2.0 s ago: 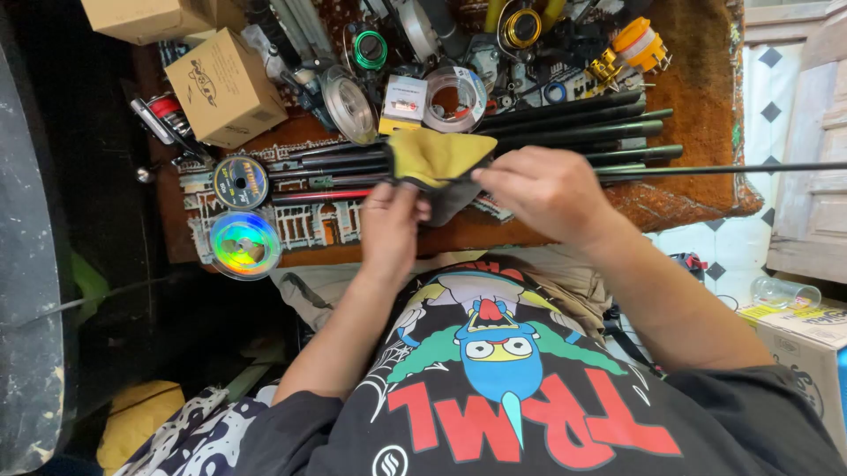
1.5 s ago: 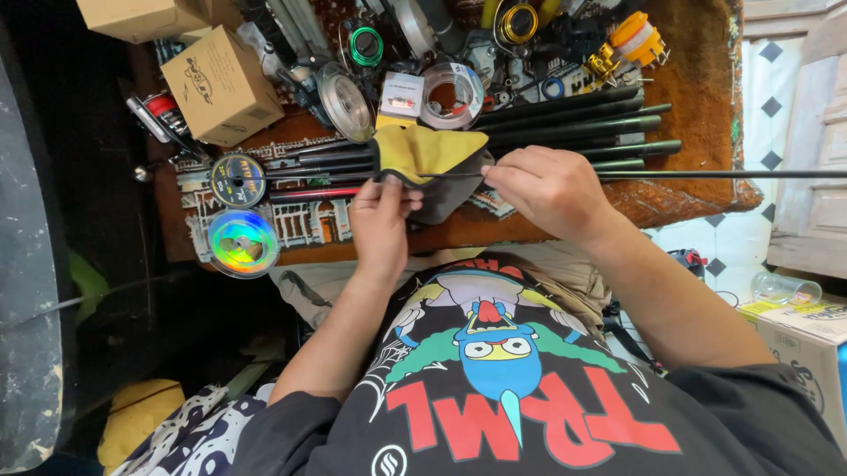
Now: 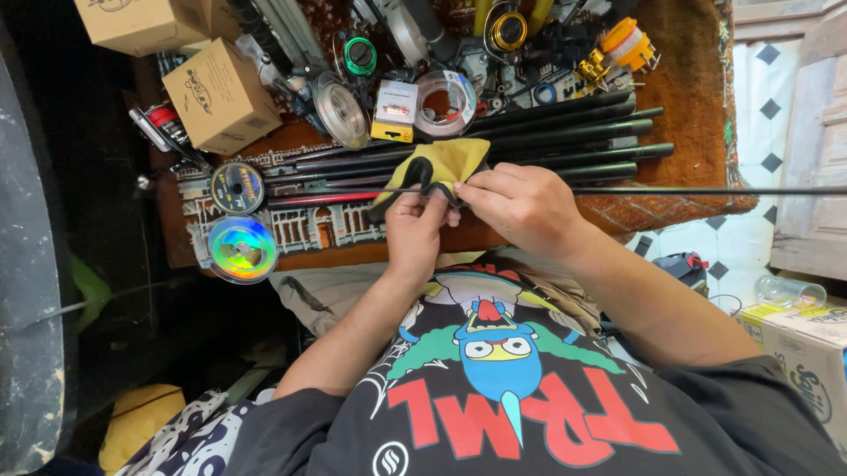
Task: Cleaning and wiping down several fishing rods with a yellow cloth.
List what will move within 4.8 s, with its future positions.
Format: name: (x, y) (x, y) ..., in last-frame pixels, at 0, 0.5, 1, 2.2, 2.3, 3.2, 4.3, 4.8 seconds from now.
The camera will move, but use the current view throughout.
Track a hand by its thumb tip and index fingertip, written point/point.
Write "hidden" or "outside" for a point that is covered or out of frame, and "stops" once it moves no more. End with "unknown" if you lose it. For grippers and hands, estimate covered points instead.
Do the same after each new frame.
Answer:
yellow and grey cloth: (437, 171) (437, 172) (422, 170) (425, 172) (417, 175) stops
thin black fishing rod: (609, 190) (618, 181) (623, 176) (614, 174) (619, 168) (613, 157) (620, 169) (609, 163)
left hand: (445, 190)/(446, 193) (423, 190)/(421, 193) (385, 174)/(387, 178) (409, 179)/(408, 186) (362, 170)/(369, 176) (415, 189)/(416, 197) (392, 180)/(393, 183) (377, 181)/(380, 184)
right hand: (466, 191)/(457, 186) (471, 188)/(461, 185) (489, 174)/(475, 173) (468, 185)/(453, 182) (483, 170)/(471, 169) (439, 187)/(428, 187) (469, 185)/(456, 179) (461, 180)/(450, 177)

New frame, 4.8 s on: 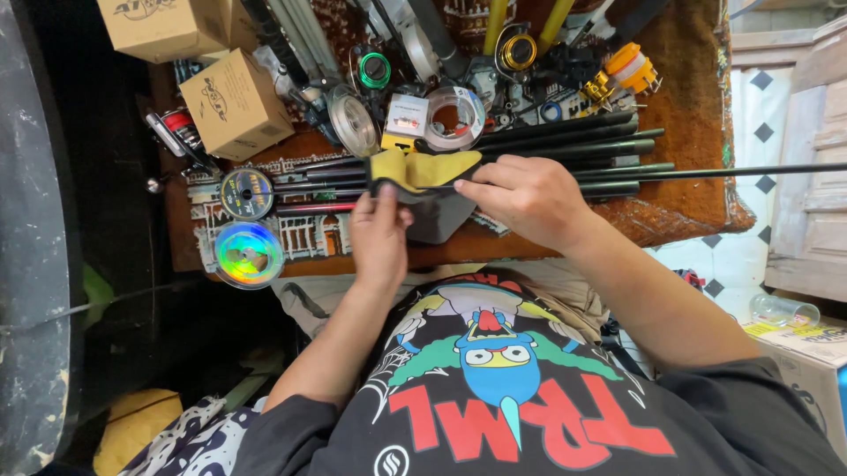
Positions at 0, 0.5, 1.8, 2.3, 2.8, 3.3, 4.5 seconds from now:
yellow and grey cloth: (423, 182) (424, 182) (426, 181) (423, 180) (433, 182) (446, 180) (462, 174)
thin black fishing rod: (615, 177) (603, 178) (609, 183) (595, 175) (623, 181) (676, 179) (707, 198)
left hand: (388, 187)/(391, 190) (428, 198)/(426, 202) (392, 185)/(399, 189) (422, 199)/(425, 210) (419, 190)/(419, 197) (410, 174)/(414, 184) (454, 163)/(457, 172)
right hand: (473, 188)/(461, 184) (456, 193)/(445, 193) (472, 191)/(459, 185) (436, 199)/(425, 197) (478, 196)/(463, 188) (526, 184)/(512, 176) (561, 179)/(546, 178)

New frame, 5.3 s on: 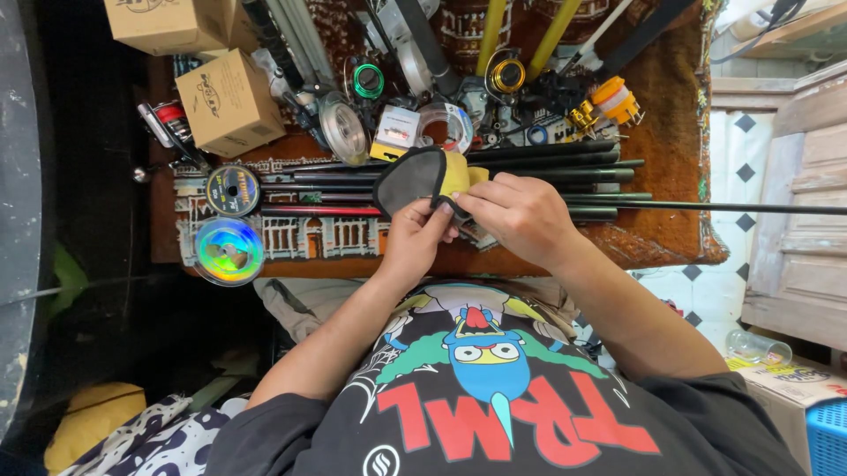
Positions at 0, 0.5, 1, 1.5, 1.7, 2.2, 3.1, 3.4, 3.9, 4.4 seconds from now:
yellow and grey cloth: (429, 178) (422, 176) (416, 177) (416, 178) (416, 176) (416, 174) (407, 168) (406, 178) (400, 163) (405, 179)
thin black fishing rod: (635, 204) (605, 197) (596, 199) (594, 191) (594, 190) (590, 190) (590, 188) (597, 187) (582, 183) (589, 184)
left hand: (450, 205)/(454, 211) (445, 213)/(442, 193) (396, 179)/(401, 179) (399, 180)/(402, 189) (390, 174)/(392, 187) (408, 183)/(408, 189) (417, 181)/(416, 187) (371, 155)/(375, 162) (416, 174)/(417, 180) (384, 170)/(386, 174)
right hand: (466, 198)/(458, 197) (448, 189)/(443, 187) (449, 180)/(436, 179) (443, 182)/(433, 180) (445, 180)/(435, 176) (445, 181)/(435, 177) (429, 178)/(421, 175) (447, 167)/(439, 168) (430, 172)/(422, 169) (446, 171)/(437, 170)

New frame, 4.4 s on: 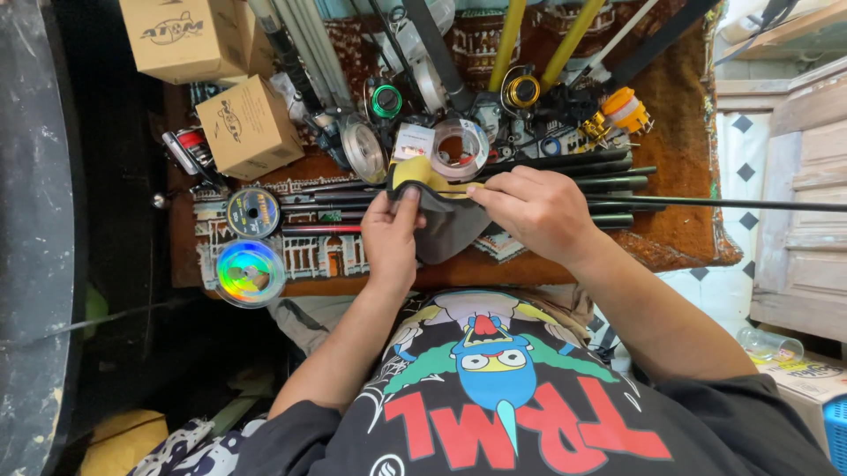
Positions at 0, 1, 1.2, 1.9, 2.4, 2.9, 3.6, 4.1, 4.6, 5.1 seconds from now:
thin black fishing rod: (622, 200) (629, 198) (627, 200) (626, 198) (622, 198) (618, 197) (587, 195) (595, 187) (595, 196) (596, 203)
left hand: (414, 190)/(415, 194) (461, 219)/(455, 191) (454, 210)/(452, 194) (459, 213)/(459, 194) (439, 214)/(437, 200) (405, 198)/(410, 201) (432, 208)/(431, 210) (415, 197)/(415, 206) (440, 203)/(437, 202) (449, 206)/(445, 203)
right hand: (481, 192)/(472, 191) (471, 193)/(462, 191) (466, 195)/(460, 191) (469, 193)/(463, 195) (470, 198)/(456, 195) (477, 194)/(467, 194) (461, 201)/(453, 196) (479, 194)/(476, 188) (480, 196)/(471, 193) (481, 200)/(467, 194)

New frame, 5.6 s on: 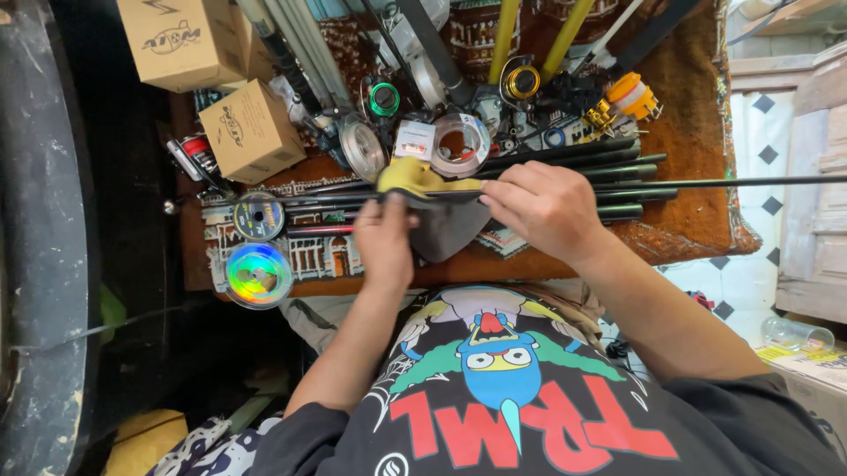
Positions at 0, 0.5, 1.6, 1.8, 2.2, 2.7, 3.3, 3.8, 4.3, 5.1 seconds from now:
thin black fishing rod: (606, 186) (614, 185) (614, 180) (600, 183) (595, 182) (596, 186) (592, 184) (605, 184) (605, 183) (623, 176)
left hand: (396, 193)/(400, 198) (379, 186)/(386, 194) (368, 185)/(372, 189) (419, 198)/(418, 203) (423, 193)/(422, 196) (397, 193)/(397, 199) (417, 195)/(414, 205) (402, 191)/(402, 196) (442, 202)/(437, 203) (444, 206)/(442, 205)
right hand: (484, 193)/(483, 188) (482, 187)/(481, 181) (482, 185)/(479, 181) (460, 198)/(454, 192) (464, 195)/(460, 191) (481, 193)/(477, 187) (476, 193)/(472, 187) (490, 187)/(486, 187) (460, 198)/(458, 191) (450, 202)/(448, 199)

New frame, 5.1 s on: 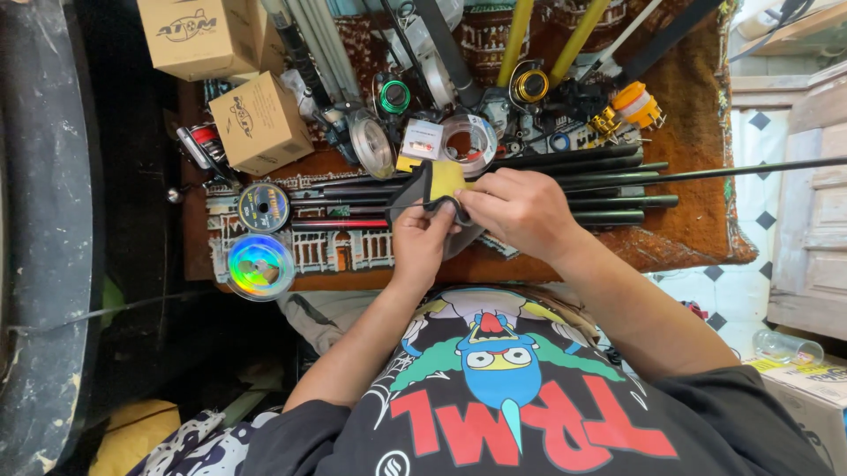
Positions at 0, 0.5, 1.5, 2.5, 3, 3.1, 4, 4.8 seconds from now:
yellow and grey cloth: (433, 189) (445, 203) (429, 193) (439, 189) (431, 196) (436, 189) (438, 186) (446, 195)
thin black fishing rod: (635, 180) (631, 182) (615, 190) (596, 194) (603, 193) (597, 194) (620, 185) (635, 186)
left hand: (454, 203)/(451, 203) (441, 218)/(410, 175) (391, 185)/(396, 191) (426, 197)/(432, 208) (405, 187)/(406, 194) (428, 194)/(428, 200) (446, 195)/(441, 201) (454, 212)/(441, 192)
right hand: (462, 198)/(460, 195) (490, 186)/(486, 182) (481, 187)/(477, 185) (470, 199)/(466, 191) (486, 192)/(484, 183) (472, 195)/(469, 187) (468, 191)/(465, 185) (475, 193)/(471, 190)

